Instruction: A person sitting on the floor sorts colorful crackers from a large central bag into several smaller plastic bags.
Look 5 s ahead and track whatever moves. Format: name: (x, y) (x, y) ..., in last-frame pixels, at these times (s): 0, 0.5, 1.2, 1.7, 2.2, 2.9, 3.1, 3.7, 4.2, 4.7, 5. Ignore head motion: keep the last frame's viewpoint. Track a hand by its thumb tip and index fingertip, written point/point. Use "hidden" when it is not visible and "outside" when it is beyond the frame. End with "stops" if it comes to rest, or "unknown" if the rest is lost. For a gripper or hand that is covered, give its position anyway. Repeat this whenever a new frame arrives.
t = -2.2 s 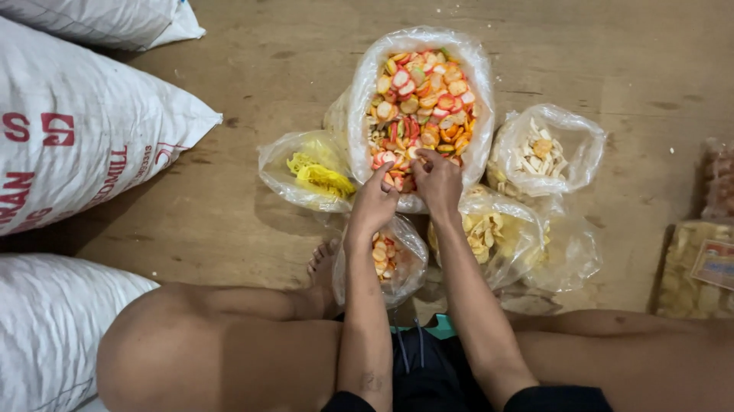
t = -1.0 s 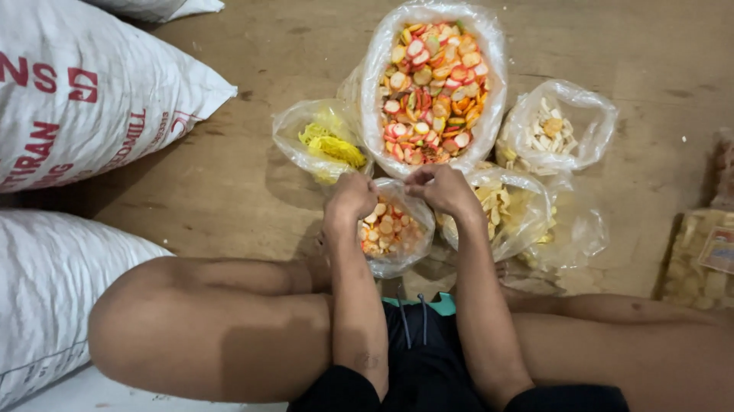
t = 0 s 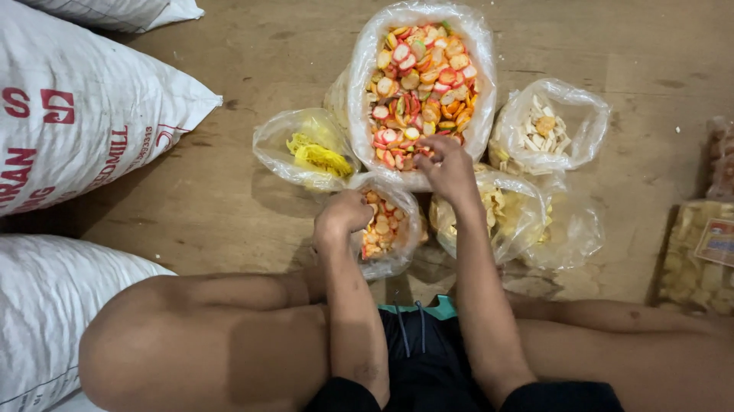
left hand: (365, 214)/(362, 217) (367, 191)/(369, 180) (381, 228)/(376, 225) (387, 183)/(388, 177) (385, 184)/(384, 170) (385, 210)/(387, 201) (384, 186)/(390, 169) (386, 205)/(385, 192) (400, 232)/(393, 205) (397, 220)/(394, 202) (402, 213)/(399, 192)
right hand: (414, 161)/(418, 144) (427, 153)/(424, 141) (395, 223)/(387, 221) (425, 166)/(427, 151) (416, 172)/(417, 159) (414, 209)/(411, 197) (422, 174)/(424, 159) (408, 164)/(413, 161) (399, 226)/(405, 225) (423, 179)/(422, 170) (415, 173)/(420, 165)

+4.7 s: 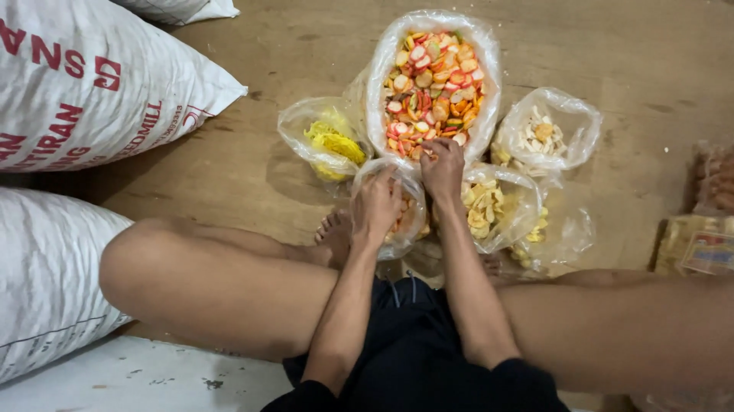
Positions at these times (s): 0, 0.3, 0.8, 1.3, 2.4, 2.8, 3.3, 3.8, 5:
left hand: (396, 184)/(395, 170) (401, 176)/(400, 157) (391, 178)/(389, 164) (381, 197)/(385, 186) (385, 201)/(386, 199) (391, 191)/(394, 183) (390, 175)/(395, 169) (380, 175)/(387, 173) (384, 173)/(390, 170)
right hand: (422, 155)/(422, 147) (416, 153)/(421, 147) (410, 169)/(416, 159) (424, 169)/(424, 157) (395, 201)/(396, 194) (409, 152)/(414, 143) (411, 146)/(413, 143) (406, 177)/(404, 177) (432, 144)/(437, 139)

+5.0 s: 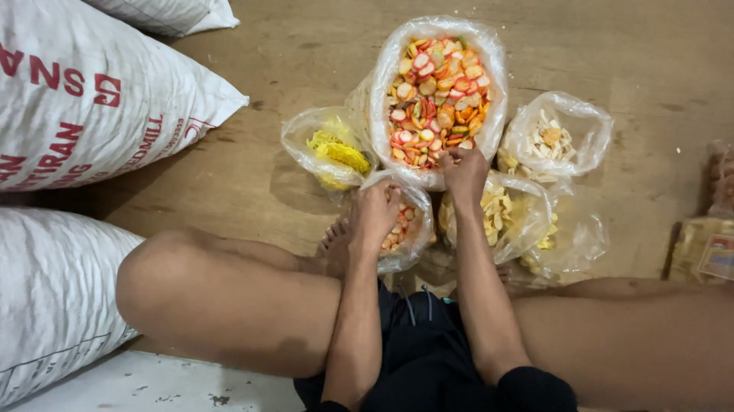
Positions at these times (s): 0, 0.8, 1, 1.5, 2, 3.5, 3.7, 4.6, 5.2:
left hand: (396, 193)/(402, 190) (395, 223)/(391, 220) (399, 218)/(399, 215) (400, 212)/(402, 212) (401, 211)/(403, 212) (388, 135)/(386, 123) (383, 134)/(381, 122) (385, 137)/(384, 128) (398, 136)/(395, 124)
right hand: (442, 160)/(446, 155) (463, 176)/(461, 165) (454, 171)/(457, 162) (441, 167)/(448, 165) (442, 167)/(442, 167) (405, 128)/(401, 114) (385, 121)/(384, 116) (389, 115)/(390, 102) (404, 111)/(413, 106)

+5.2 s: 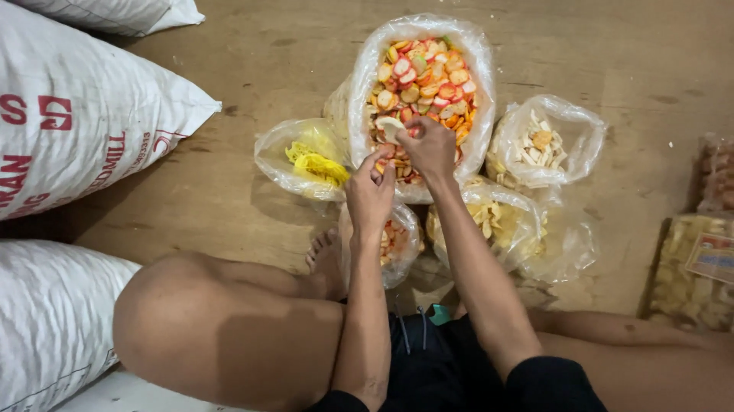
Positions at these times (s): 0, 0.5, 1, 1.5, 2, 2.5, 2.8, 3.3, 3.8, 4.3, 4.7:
large round white cracker: (391, 128) (479, 147) (548, 150) (536, 151) stops
small white cracker piece: hidden hidden hidden hidden hidden (443, 148) (519, 156) hidden hidden hidden hidden
left hand: (392, 168)/(388, 154) (487, 193)/(492, 157) (511, 182)/(518, 142) (389, 176)/(372, 154) (375, 184)/(366, 161) (438, 188)/(436, 154) (499, 192)/(512, 155) (493, 177)/(501, 141) (384, 172)/(370, 150) (372, 173)/(364, 152) (370, 176)/(365, 158)
right hand: (396, 134)/(406, 127) (506, 157)/(510, 153) (581, 159)/(593, 155) (397, 165)/(393, 146) (381, 159)/(379, 152) (448, 151)/(451, 148) (519, 159)/(525, 158) (556, 164)/(575, 154) (395, 159)/(390, 143) (378, 154)/(378, 151) (376, 153)/(376, 149)

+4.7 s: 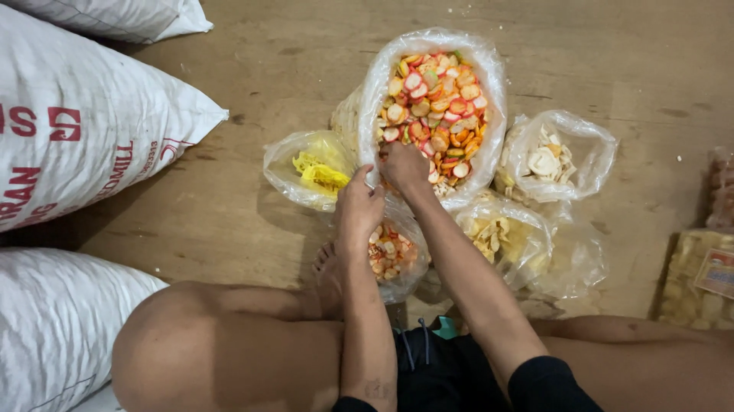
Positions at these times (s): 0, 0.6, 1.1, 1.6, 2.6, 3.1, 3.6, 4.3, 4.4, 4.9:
white stick cracker: hidden hidden hidden hidden hidden (387, 139) (457, 154) hidden hidden hidden
small white cracker piece: hidden (405, 150) (490, 160) hidden hidden hidden hidden hidden hidden hidden
left hand: (378, 189)/(372, 170) (399, 192)/(396, 163) (479, 201)/(491, 162) (505, 194)/(510, 155) (397, 186)/(379, 159) (398, 192)/(383, 164) (448, 201)/(453, 160) (505, 191)/(524, 154) (495, 194)/(507, 156) (427, 201)/(416, 174)
right hand: (382, 163)/(382, 159) (405, 160)/(410, 153) (500, 168)/(492, 165) (573, 174)/(569, 163) (389, 136)/(383, 122) (395, 154)/(402, 145) (456, 167)/(454, 168) (559, 179)/(555, 174) (553, 177)/(549, 170) (466, 175)/(468, 162)

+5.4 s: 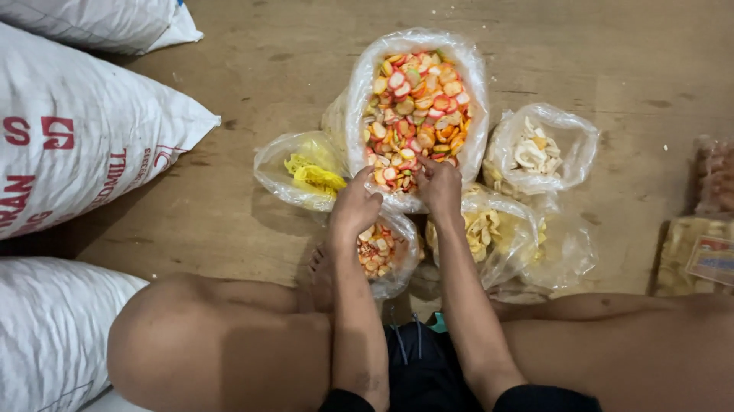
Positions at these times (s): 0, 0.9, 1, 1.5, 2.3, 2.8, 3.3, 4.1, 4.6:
left hand: (378, 200)/(373, 172) (383, 205)/(383, 196) (382, 211)/(382, 206) (380, 216)/(382, 200) (386, 222)/(390, 205) (370, 235)/(375, 222) (378, 217)/(380, 203) (372, 235)/(378, 232) (374, 227)/(377, 216)
right hand: (416, 178)/(416, 160) (399, 199)/(395, 192) (395, 205)/(393, 202) (428, 189)/(426, 176) (401, 216)/(397, 208) (404, 200)/(402, 185) (401, 182)/(398, 169) (392, 243)/(395, 234) (393, 176)/(386, 163)

